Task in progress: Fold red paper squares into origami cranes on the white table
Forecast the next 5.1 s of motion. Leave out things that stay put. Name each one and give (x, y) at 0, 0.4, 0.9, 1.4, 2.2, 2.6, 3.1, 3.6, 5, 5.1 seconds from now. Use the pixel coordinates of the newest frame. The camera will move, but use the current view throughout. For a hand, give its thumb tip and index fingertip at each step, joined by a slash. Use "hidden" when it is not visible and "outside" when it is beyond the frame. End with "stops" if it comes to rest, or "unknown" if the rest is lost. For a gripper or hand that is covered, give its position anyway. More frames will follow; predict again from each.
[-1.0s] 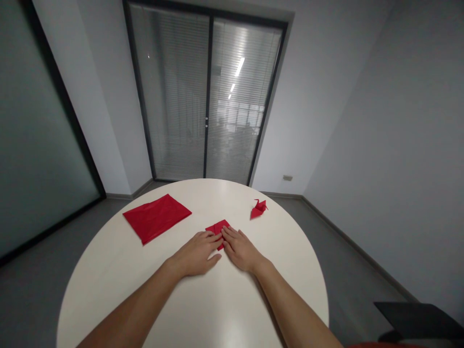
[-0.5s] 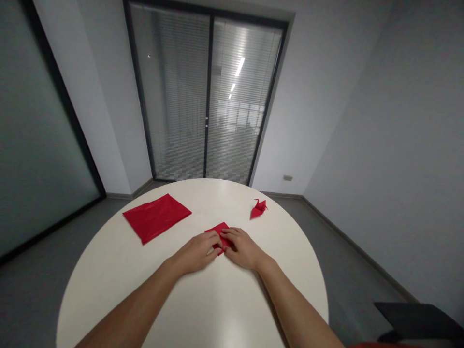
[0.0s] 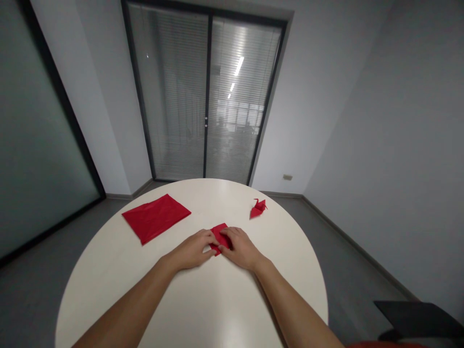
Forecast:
left hand: (216, 250)/(220, 249) (213, 248)/(220, 250) (214, 251)/(223, 249) (214, 252)/(220, 251) (216, 254)/(218, 253) (217, 255)/(223, 255) (220, 251)/(227, 254) (218, 255)/(227, 250) (223, 251)/(226, 234) (222, 251)/(226, 234)
right hand: (219, 247)/(218, 235) (219, 247)/(216, 233) (226, 248)/(219, 242) (225, 248)/(222, 250) (227, 242)/(221, 235) (228, 237)/(223, 230) (229, 237)/(227, 221) (229, 236)/(226, 218) (223, 247)/(221, 231) (222, 248)/(221, 231)

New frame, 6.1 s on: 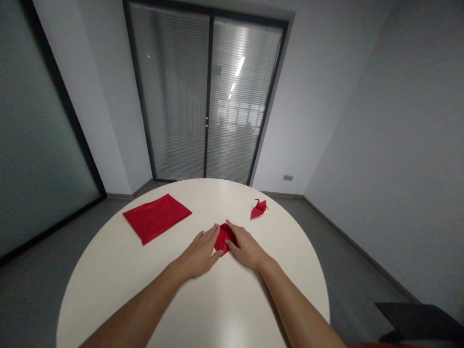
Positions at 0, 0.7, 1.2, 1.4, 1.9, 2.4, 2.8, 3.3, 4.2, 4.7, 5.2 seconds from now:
left hand: (223, 251)/(222, 229) (222, 251)/(224, 227) (220, 248)/(222, 227) (220, 248)/(221, 227) (220, 244)/(221, 225) (218, 238)/(218, 223) (218, 248)/(220, 224) (219, 247)/(221, 225) (213, 240)/(224, 233) (216, 240)/(225, 234) (215, 239)/(218, 240)
right hand: (228, 241)/(225, 221) (233, 238)/(225, 232) (231, 244)/(226, 239) (232, 249)/(226, 241) (237, 247)/(230, 248) (239, 241)/(236, 241) (238, 249)/(230, 243) (233, 235)/(233, 239) (234, 231)/(231, 229) (235, 228)/(234, 230) (235, 238)/(234, 219)

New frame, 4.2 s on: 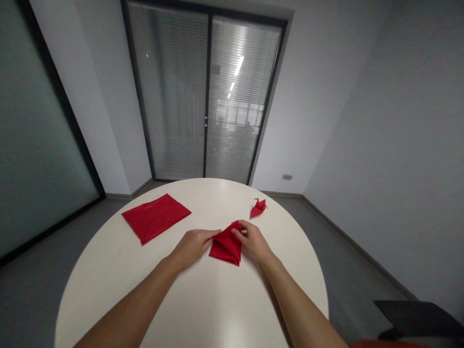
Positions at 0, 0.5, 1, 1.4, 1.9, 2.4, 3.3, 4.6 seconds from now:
left hand: (213, 238)/(224, 232) (215, 239)/(224, 232) (214, 238)/(217, 239) (214, 238)/(217, 233) (213, 239)/(214, 221) (215, 244)/(220, 221) (212, 238)/(212, 217) (206, 227)/(210, 226)
right hand: (233, 229)/(231, 228) (235, 226)/(233, 229) (235, 237)/(233, 218) (230, 236)/(230, 220) (229, 240)/(226, 227) (237, 235)/(234, 232) (222, 241)/(226, 220) (231, 240)/(226, 244)

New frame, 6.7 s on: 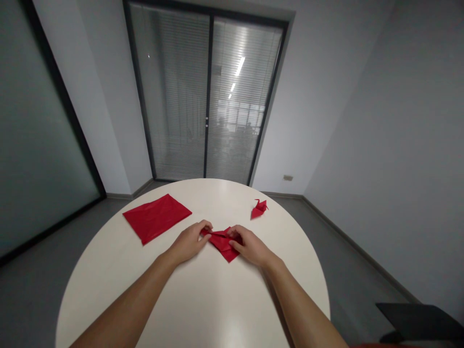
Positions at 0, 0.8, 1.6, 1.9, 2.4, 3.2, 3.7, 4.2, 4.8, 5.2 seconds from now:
partly folded red origami paper: (225, 243) (223, 241) (224, 241) (228, 248) (234, 254) (233, 253) (233, 254) (232, 260) stops
left hand: (209, 235)/(213, 230) (208, 238)/(214, 240) (201, 228)/(203, 229) (205, 230)/(206, 231) (215, 229)/(216, 226) (224, 234)/(225, 233) (221, 232)/(222, 233) (218, 233)/(221, 232) (219, 226)/(220, 234) (223, 230)/(224, 233)
right hand: (233, 243)/(227, 236) (225, 246)/(217, 231) (229, 243)/(222, 229) (227, 240)/(225, 231) (228, 236)/(225, 232) (230, 230)/(227, 229) (230, 234)/(225, 233) (227, 236)/(223, 235) (227, 235)/(228, 240) (227, 235)/(227, 236)

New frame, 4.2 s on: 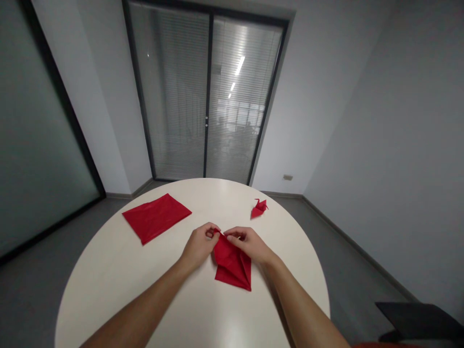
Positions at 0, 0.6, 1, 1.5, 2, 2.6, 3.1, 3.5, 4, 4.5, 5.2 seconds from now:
partly folded red origami paper: (232, 261) (234, 260) (233, 259) (231, 263) (227, 267) (220, 267) (218, 268) (220, 268) (222, 264) (221, 258) (223, 247)
left hand: (218, 234)/(221, 232) (219, 227)/(220, 234) (223, 230)/(224, 234) (227, 235)/(224, 235) (228, 242)/(231, 243) (225, 236)/(225, 243) (224, 237)/(226, 242) (224, 239)/(225, 242) (223, 243)/(223, 242) (219, 238)/(219, 237) (219, 251)/(226, 247)
right hand: (227, 236)/(223, 235) (227, 236)/(227, 241) (227, 236)/(227, 236) (227, 232)/(228, 234) (232, 226)/(227, 220) (232, 226)/(231, 229) (230, 229)/(231, 226) (229, 230)/(230, 224) (231, 226)/(231, 226) (225, 237)/(226, 225) (229, 240)/(224, 222)

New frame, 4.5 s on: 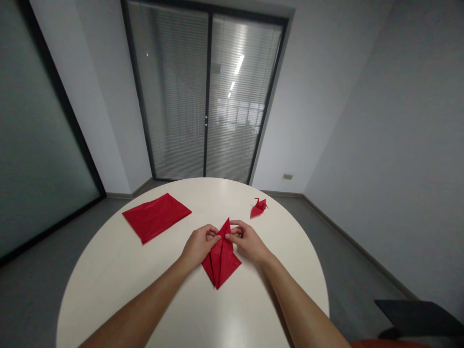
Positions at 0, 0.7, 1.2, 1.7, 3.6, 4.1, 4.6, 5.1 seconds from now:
partly folded red origami paper: (221, 256) (223, 246) (222, 245) (221, 240) (221, 233) (226, 228) (224, 237) (221, 239)
left hand: (220, 236)/(219, 236) (219, 250)/(226, 246) (220, 249)/(223, 246) (220, 252)/(221, 237) (210, 239)/(216, 240) (210, 226)/(213, 219) (212, 232)/(219, 224) (216, 248)/(223, 241)
right hand: (226, 236)/(226, 224) (229, 239)/(224, 221) (223, 246)/(221, 231) (223, 248)/(224, 229) unknown

